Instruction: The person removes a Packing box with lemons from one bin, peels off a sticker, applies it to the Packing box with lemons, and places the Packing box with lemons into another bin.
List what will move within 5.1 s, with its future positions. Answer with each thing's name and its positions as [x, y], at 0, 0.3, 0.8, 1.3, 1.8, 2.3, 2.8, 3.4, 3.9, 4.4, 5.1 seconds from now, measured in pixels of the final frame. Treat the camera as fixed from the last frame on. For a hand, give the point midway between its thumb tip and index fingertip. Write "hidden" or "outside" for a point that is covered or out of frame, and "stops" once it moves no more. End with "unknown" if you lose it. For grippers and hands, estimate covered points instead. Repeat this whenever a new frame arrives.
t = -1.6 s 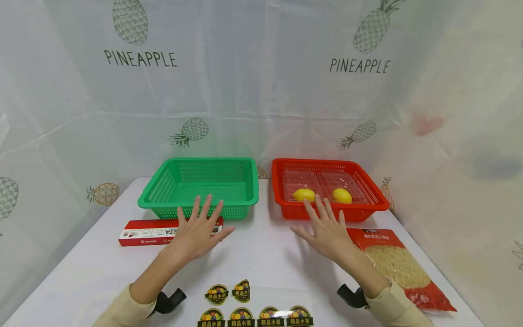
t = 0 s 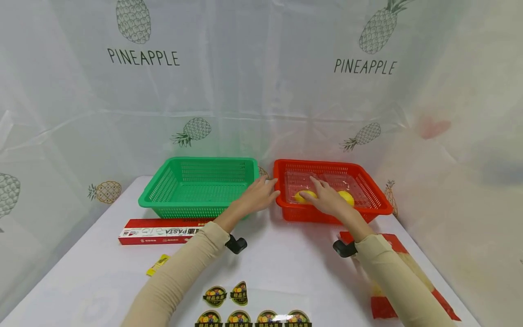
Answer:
clear plastic box with lemon: [300, 186] [300, 186] [300, 186] [305, 187] [305, 185] [303, 185] [304, 181] [304, 175] [302, 176] [295, 189] [290, 195]
left hand: [279, 186] [285, 185] [296, 191] [303, 193] [304, 198] [302, 199] [305, 189] [299, 167] [293, 166] [283, 177] [272, 187]
right hand: [308, 186] [309, 186] [312, 187] [311, 188] [311, 188] [310, 190] [312, 183] [311, 171] [319, 158] [314, 169] [308, 178]

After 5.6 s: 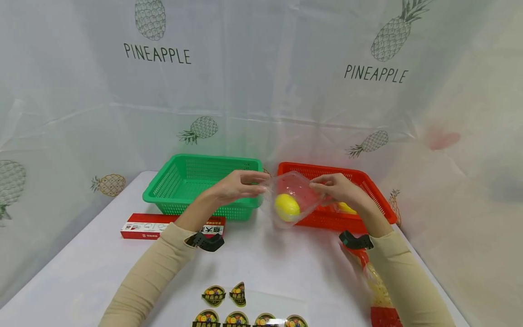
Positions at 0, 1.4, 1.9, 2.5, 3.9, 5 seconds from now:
clear plastic box with lemon: [292, 198] [280, 218] [277, 230] [280, 232] [280, 241] [281, 238]
left hand: [267, 184] [247, 199] [245, 211] [250, 221] [251, 229] [242, 254]
right hand: [313, 188] [308, 209] [305, 222] [306, 225] [304, 234] [304, 250]

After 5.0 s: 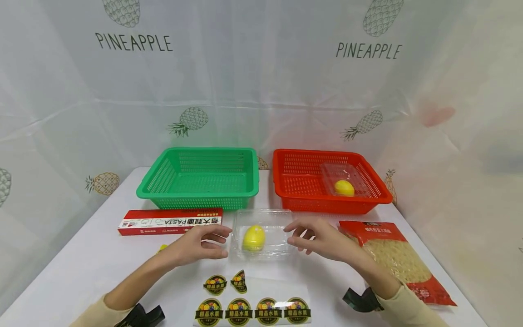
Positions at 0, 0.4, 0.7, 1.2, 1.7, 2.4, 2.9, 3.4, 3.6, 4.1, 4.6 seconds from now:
black and gold fruit sticker: [239, 281] [239, 281] [239, 281] [239, 281] [240, 284] [240, 285] [243, 274] [248, 262] [249, 259] [256, 243] [264, 230]
left hand: [228, 246] [227, 256] [228, 270] [229, 285] [226, 292] [226, 295] [229, 291] [235, 268] [239, 256] [247, 244] [261, 228]
right hand: [288, 243] [270, 268] [257, 278] [244, 289] [243, 293] [243, 297] [245, 286] [252, 274] [253, 270] [261, 252] [267, 238]

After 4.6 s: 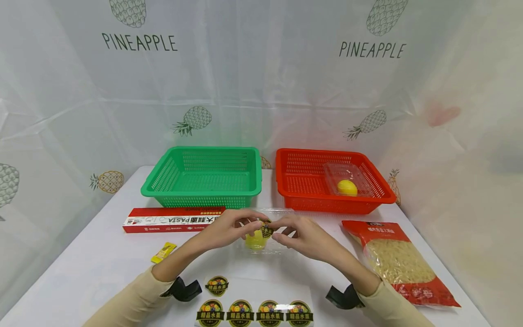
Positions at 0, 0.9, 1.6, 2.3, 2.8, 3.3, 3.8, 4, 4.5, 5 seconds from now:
right hand: [270, 236] [274, 225] [273, 224] [272, 224] [272, 224] [272, 223] [272, 223] stops

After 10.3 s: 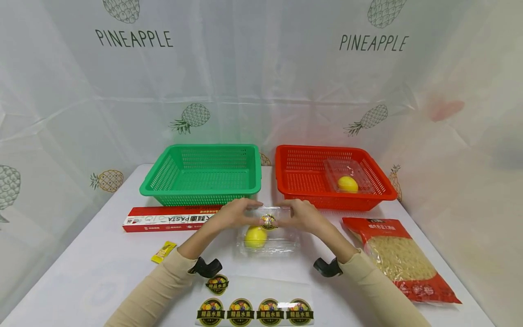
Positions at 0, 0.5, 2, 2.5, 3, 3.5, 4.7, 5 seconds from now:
clear plastic box with lemon: [268, 232] [268, 232] [265, 232] [266, 226] [267, 216] [261, 202] [237, 173] [234, 171]
black and gold fruit sticker: [269, 222] [268, 221] [268, 221] [269, 216] [267, 205] [260, 192] [237, 161] [234, 159]
left hand: [265, 216] [264, 215] [242, 212] [242, 207] [240, 201] [233, 191] [212, 168] [210, 167]
right hand: [275, 218] [277, 215] [297, 235] [300, 230] [303, 217] [297, 200] [263, 191] [259, 188]

